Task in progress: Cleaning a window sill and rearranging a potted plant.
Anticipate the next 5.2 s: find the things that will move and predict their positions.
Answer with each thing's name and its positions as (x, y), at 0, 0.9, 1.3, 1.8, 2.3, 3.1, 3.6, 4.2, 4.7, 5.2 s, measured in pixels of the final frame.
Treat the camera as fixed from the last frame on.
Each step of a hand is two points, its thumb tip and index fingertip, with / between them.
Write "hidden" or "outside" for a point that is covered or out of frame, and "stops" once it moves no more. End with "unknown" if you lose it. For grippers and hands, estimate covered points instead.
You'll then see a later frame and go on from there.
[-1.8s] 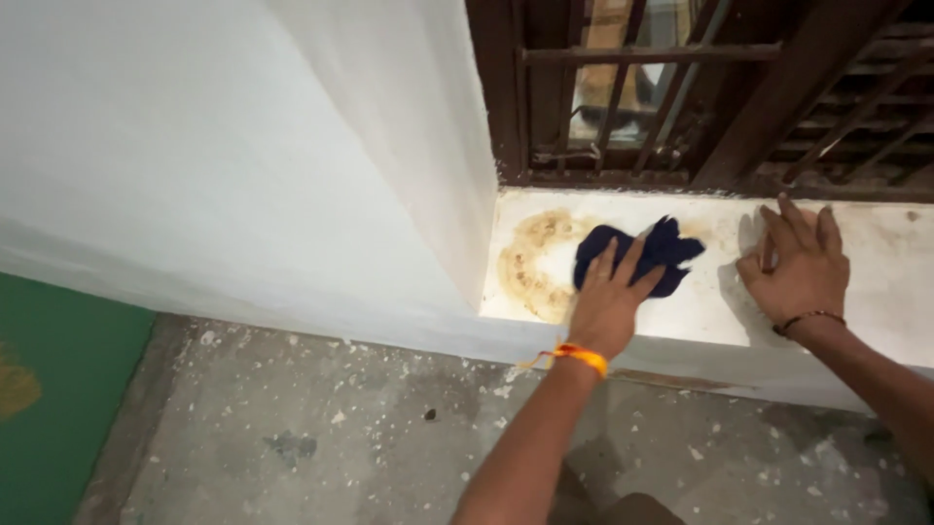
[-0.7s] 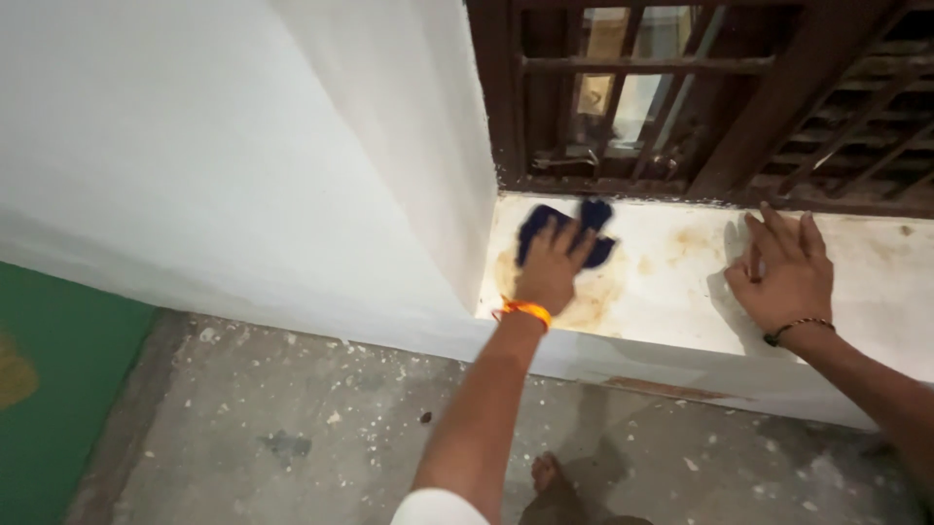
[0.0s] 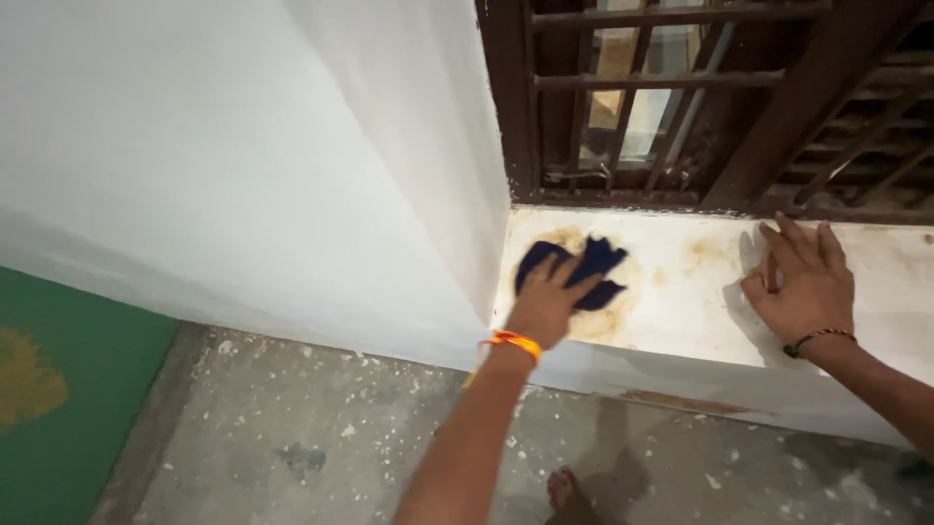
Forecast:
dark navy cloth: (572, 273) (542, 246) (644, 277) (552, 272) (584, 272) (577, 268) (576, 257) (591, 293) (596, 305) (574, 281)
left hand: (567, 309)/(598, 275) (556, 276)/(567, 233) (632, 316)/(669, 278) (562, 271)/(532, 232) (575, 289)/(556, 256) (560, 269)/(556, 241) (564, 259)/(561, 236) (572, 297)/(573, 265) (577, 297)/(578, 278) (548, 281)/(556, 255)
right hand: (750, 276)/(764, 225) (705, 300)/(710, 238) (753, 285)/(775, 228) (655, 295)/(646, 248) (593, 305)/(573, 255) (571, 285)/(560, 239) (571, 284)/(567, 239) (578, 320)/(576, 262) (593, 326)/(585, 269) (553, 301)/(569, 257)

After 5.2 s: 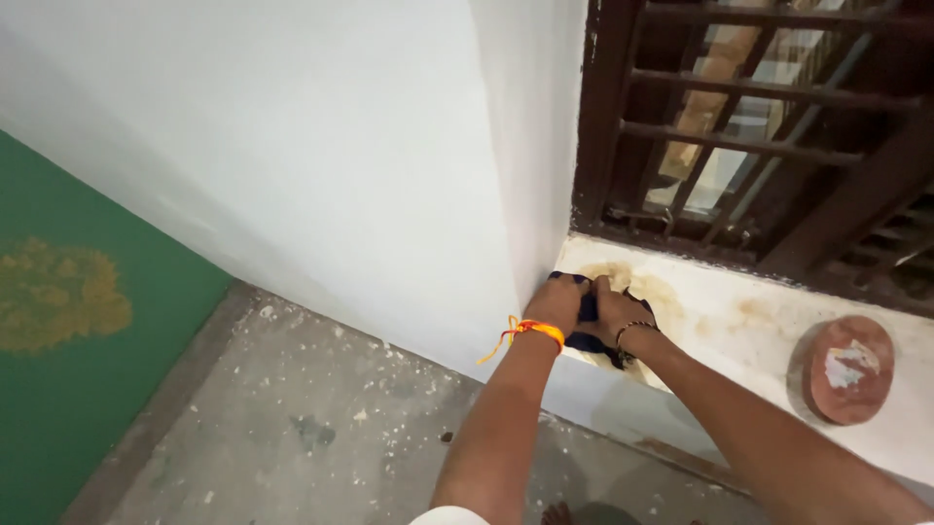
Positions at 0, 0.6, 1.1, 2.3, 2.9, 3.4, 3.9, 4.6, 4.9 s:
dark navy cloth: (598, 316) (673, 320) (700, 296) (707, 423) (649, 318) (635, 338) (597, 329) (609, 354) (603, 377)
left hand: (573, 311)/(585, 288) (645, 306)/(641, 294) (694, 307)/(708, 270) (688, 418)/(690, 379) (625, 314)/(612, 289) (615, 348)/(610, 292) (582, 316)/(588, 269) (568, 334)/(582, 312) (561, 361)/(570, 325)
right hand: (574, 332)/(597, 293) (676, 308)/(678, 288) (742, 326)/(737, 266) (717, 441)/(731, 420) (688, 322)/(694, 298) (622, 359)/(636, 316) (577, 336)/(595, 305) (567, 349)/(592, 310) (560, 373)/(578, 318)

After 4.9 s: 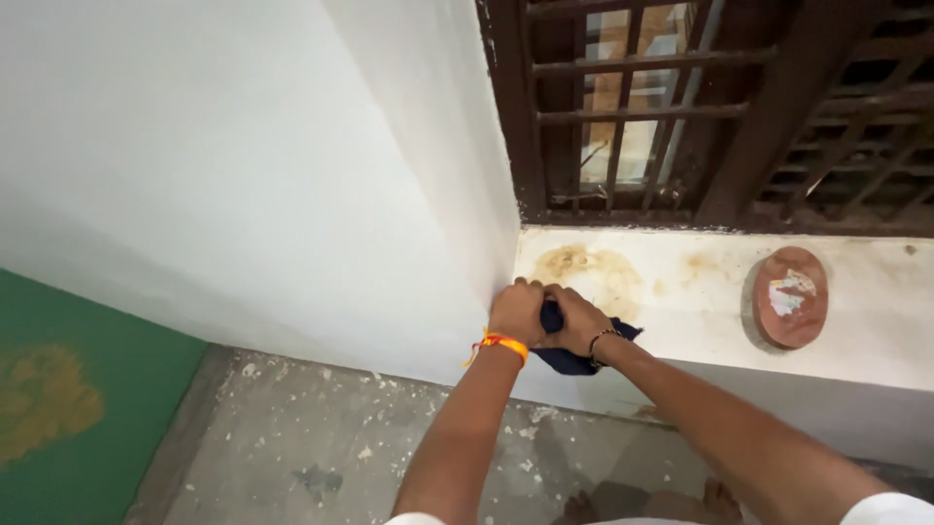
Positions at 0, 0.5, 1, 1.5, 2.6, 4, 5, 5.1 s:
dark navy cloth: (576, 340) (585, 418) (588, 251) (594, 298) (602, 292) (599, 321) (596, 302) (595, 302)
left hand: (535, 335)/(535, 299) (538, 401)/(535, 394) (533, 244)/(536, 220) (561, 289)/(560, 262) (586, 303)/(568, 266) (584, 329)/(566, 279) (578, 298)/(562, 259) (579, 299)/(563, 259)
right hand: (536, 346)/(542, 291) (566, 412)/(554, 393) (590, 191)/(582, 180) (588, 264)/(586, 245) (591, 301)/(590, 260) (593, 322)/(612, 297) (583, 292)/(601, 268) (586, 296)/(604, 273)

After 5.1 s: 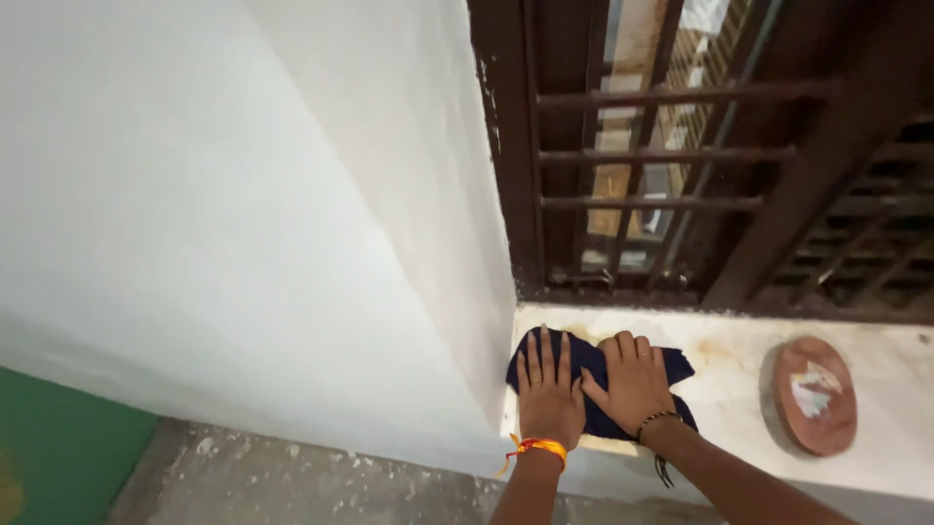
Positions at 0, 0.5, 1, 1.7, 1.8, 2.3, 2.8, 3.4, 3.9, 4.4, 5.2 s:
dark navy cloth: (595, 382) (595, 378) (599, 371) (612, 367) (615, 364) (642, 392) (625, 366) (588, 384) (606, 376) (624, 394) (637, 386)
left hand: (578, 378)/(561, 334) (583, 375)/(565, 329) (584, 370)/(564, 326) (604, 367)/(581, 322) (606, 364)/(579, 317) (622, 390)/(616, 335) (614, 371)/(596, 321) (574, 383)/(550, 345) (589, 376)/(555, 330) (603, 388)/(586, 337) (620, 380)/(596, 332)
right hand: (586, 376)/(603, 350) (589, 374)/(603, 344) (587, 362)/(604, 336) (605, 356)/(623, 328) (607, 360)/(622, 329) (638, 381)/(659, 345) (624, 363)/(628, 325) (586, 392)/(577, 348) (601, 386)/(590, 339) (625, 392)/(638, 332) (632, 384)/(655, 341)

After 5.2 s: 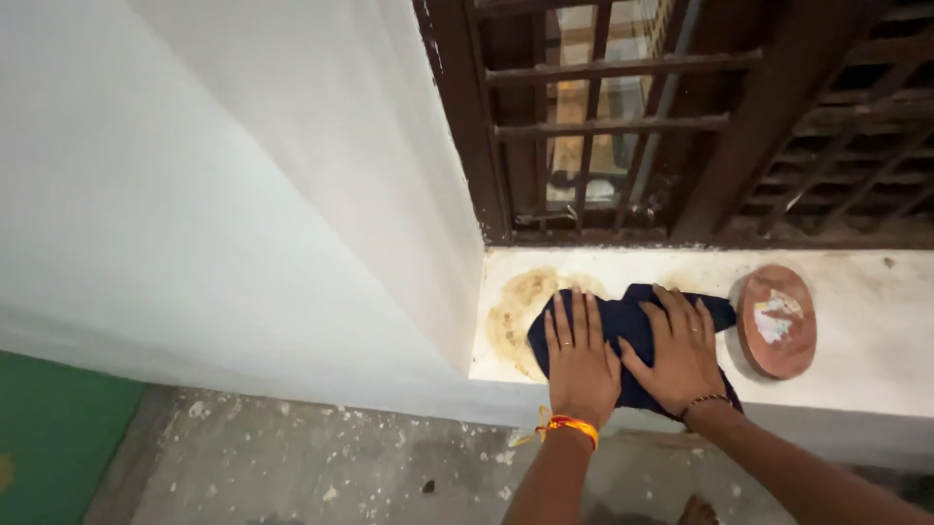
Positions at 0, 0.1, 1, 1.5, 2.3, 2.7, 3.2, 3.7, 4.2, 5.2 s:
dark navy cloth: (628, 347) (627, 351) (659, 383) (643, 372) (692, 338) (815, 328) (654, 340) (658, 343) (707, 347) (788, 352)
terracotta dish with white patch: (776, 321) (776, 321) (776, 321) (776, 321) (900, 336) outside outside stops
left hand: (610, 342)/(585, 294) (612, 349)/(591, 299) (641, 378)/(618, 326) (616, 365)/(601, 338) (648, 336)/(644, 304) (778, 323)/(778, 289) (631, 358)/(626, 308) (659, 364)/(637, 310) (701, 372)/(681, 313) (782, 386)/(759, 322)
right hand: (622, 345)/(646, 301) (625, 349)/(645, 303) (655, 384)/(669, 333) (641, 371)/(645, 323) (696, 335)/(689, 293) (821, 324)/(824, 281) (642, 352)/(649, 295) (659, 356)/(661, 303) (711, 361)/(720, 308) (797, 366)/(798, 318)

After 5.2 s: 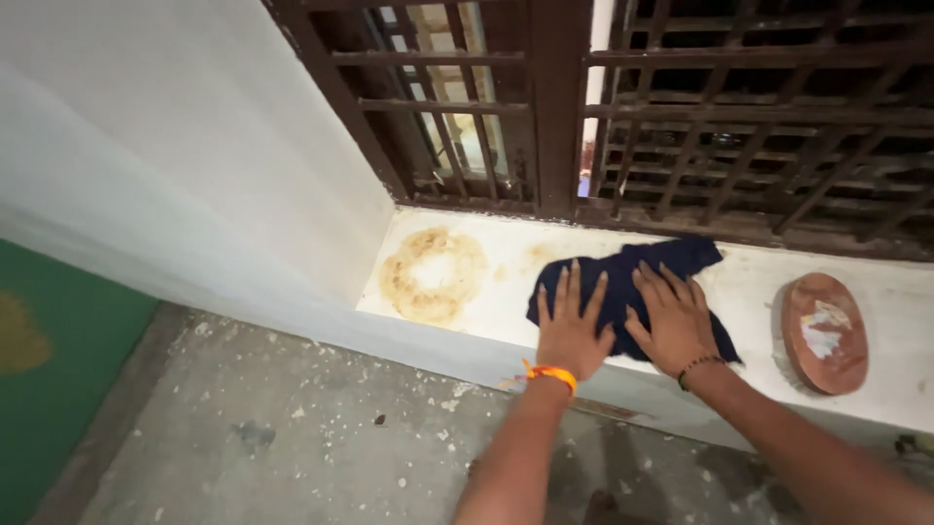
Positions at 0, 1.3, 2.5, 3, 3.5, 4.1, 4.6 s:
dark navy cloth: (625, 300) (640, 332) (471, 290) (471, 273) (667, 290) (598, 285) (546, 278)
terracotta dish with white patch: (825, 332) (825, 332) hidden hidden (816, 315) (840, 329) hidden
left hand: (616, 329)/(603, 273) (628, 348)/(621, 294) (460, 298)/(453, 252) (462, 272)/(443, 231) (656, 299)/(626, 247) (579, 287)/(566, 245) (531, 275)/(513, 231)
right hand: (629, 312)/(639, 273) (649, 308)/(659, 305) (478, 265)/(495, 256) (477, 248)/(490, 236) (676, 268)/(695, 254) (588, 284)/(605, 243) (539, 281)/(559, 239)

